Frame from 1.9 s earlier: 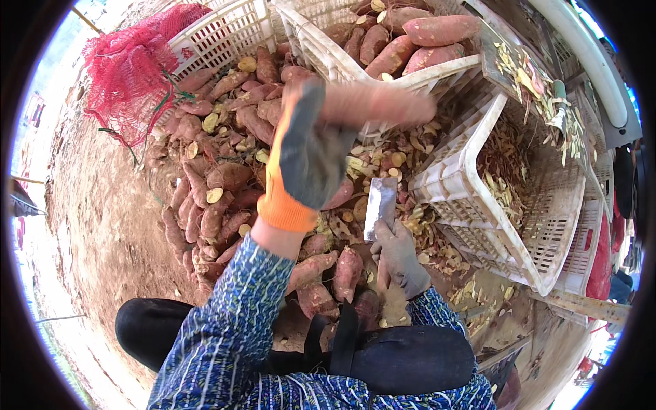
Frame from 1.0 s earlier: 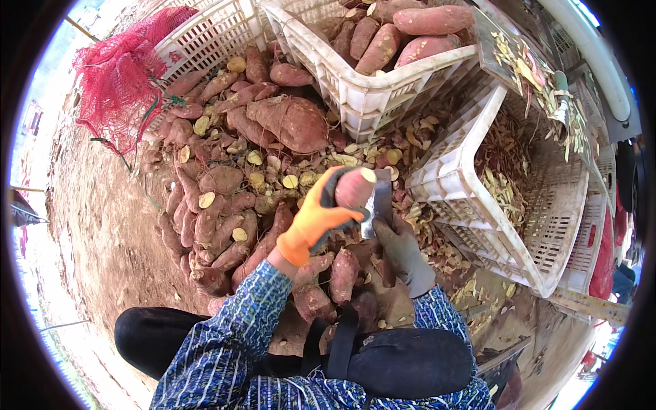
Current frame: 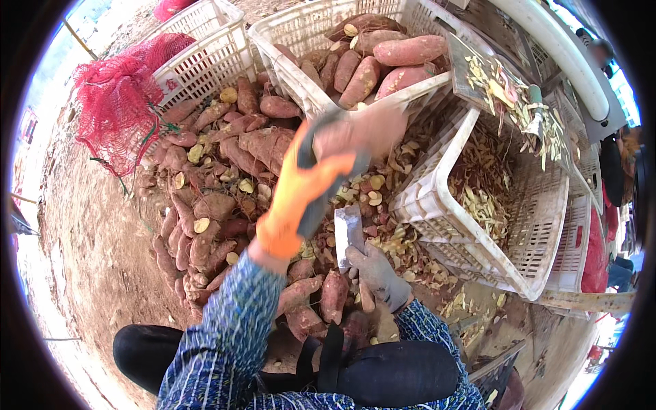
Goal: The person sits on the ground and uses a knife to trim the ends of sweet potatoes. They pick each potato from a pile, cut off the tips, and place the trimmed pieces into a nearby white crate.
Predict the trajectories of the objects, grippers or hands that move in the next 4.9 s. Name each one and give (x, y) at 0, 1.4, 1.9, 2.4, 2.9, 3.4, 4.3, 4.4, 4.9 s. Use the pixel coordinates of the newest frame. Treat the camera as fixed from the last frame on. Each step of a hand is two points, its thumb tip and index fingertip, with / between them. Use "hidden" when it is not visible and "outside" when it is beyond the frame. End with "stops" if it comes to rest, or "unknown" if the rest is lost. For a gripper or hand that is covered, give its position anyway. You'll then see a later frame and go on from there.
wide-bladed knife: (348, 239) (339, 218) (373, 205) (343, 236) (353, 226) (371, 221) (357, 214) (361, 212) (336, 217)
small pink sweet potato: (361, 133) (315, 57) (315, 57) (315, 57) hidden hidden hidden hidden hidden
plump oval sweet potato: (334, 295) (322, 230) (344, 245) (323, 233) (368, 65) (326, 70) stops
narrow tapered sweet potato: (298, 293) (298, 293) (298, 293) (298, 293) (298, 293) (304, 286) (337, 239) (347, 241) (318, 221)
left hand: (349, 171)/(334, 120) (333, 250)/(316, 203) (342, 269)/(332, 229) (325, 258)/(309, 217) (324, 86)/(334, 73) (313, 306)/(314, 280) (351, 275)/(375, 249) (343, 258)/(354, 231) (321, 248)/(302, 209)
right hand: (349, 248)/(349, 254) (357, 240)/(357, 230) (373, 218)/(363, 219) (355, 249)/(355, 233) (354, 243)/(355, 248) (367, 235)/(367, 242) (363, 243)/(350, 230) (367, 239)/(351, 225) (348, 234)/(350, 217)

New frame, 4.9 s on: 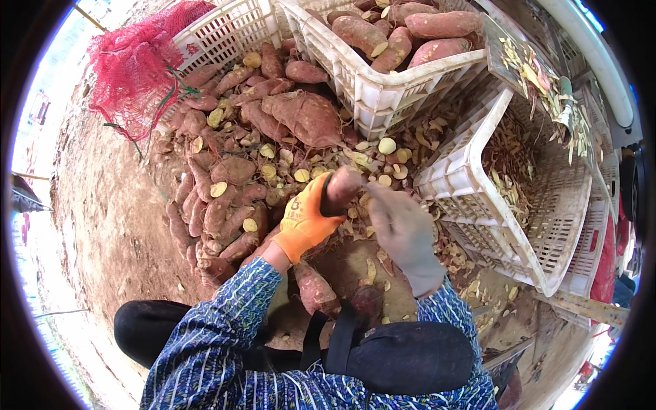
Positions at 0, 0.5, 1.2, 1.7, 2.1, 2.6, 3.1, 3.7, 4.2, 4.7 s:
wide-bladed knife: (364, 184) (347, 194) (379, 197) (338, 216) (300, 210) (356, 196) (385, 185) (393, 191) (385, 172) (370, 197)
narrow tapered sweet potato: (342, 189) (331, 209) hidden hidden hidden hidden hidden hidden hidden hidden
large long sweet potato: (262, 249) (262, 249) (262, 249) (278, 258) (287, 253) (295, 255) (326, 198) (347, 174) (347, 168) (301, 230)
left hand: (344, 218)/(326, 176) (325, 231)/(315, 191) (326, 221)/(314, 184) (307, 228)/(283, 207) (306, 224)/(285, 212) (317, 223)/(299, 207) (311, 225)/(298, 206) (345, 202)/(336, 162) (348, 197)/(333, 162) (297, 215)/(299, 203)
right hand: (375, 204)/(378, 186) (355, 215)/(361, 209) (371, 209)/(367, 218) (342, 220)/(346, 215) (330, 222)/(326, 217) (354, 211)/(356, 214) (380, 194)/(380, 200) (387, 206)/(389, 215) (379, 186)/(382, 198) (368, 205)/(366, 207)

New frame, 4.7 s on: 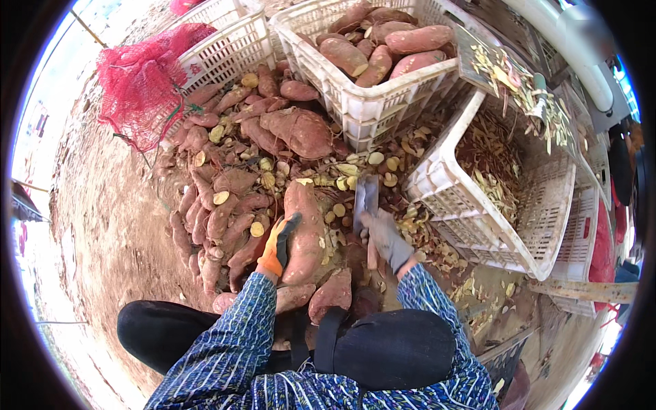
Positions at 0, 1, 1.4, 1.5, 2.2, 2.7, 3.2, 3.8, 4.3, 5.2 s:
wide-bladed knife: (366, 205) (386, 202) (362, 202) (366, 196) (376, 197) (386, 184) (352, 200) (373, 216) (371, 205) (369, 193)
large long sweet potato: (302, 234) hidden hidden hidden hidden hidden hidden (342, 10) hidden hidden
large thick sweet potato: (331, 295) (344, 290) (338, 232) (339, 217) (335, 214) (335, 207) (333, 212) (316, 112) (338, 92) (376, 61)
short stout sweet potato: (294, 297) (294, 297) (294, 297) (294, 297) (294, 297) (294, 297) (294, 297) (294, 297) (287, 288) (352, 200)
left hand: (299, 224)/(301, 213) (357, 307)/(338, 267) (341, 220)/(336, 201) (337, 219)/(330, 198) (329, 203)/(320, 190) (335, 230)/(325, 188) (338, 234)/(323, 193) (302, 121)/(297, 89) (303, 314)/(309, 282) (345, 211)/(344, 176)
right hand: (364, 213)/(363, 215) (381, 211)/(381, 217) (360, 220)/(361, 221) (362, 214)/(365, 210) (373, 203)/(373, 212) (380, 199)/(381, 207) (363, 222)/(369, 220) (370, 227)/(371, 230) (369, 217)/(369, 222) (373, 216)/(366, 217)

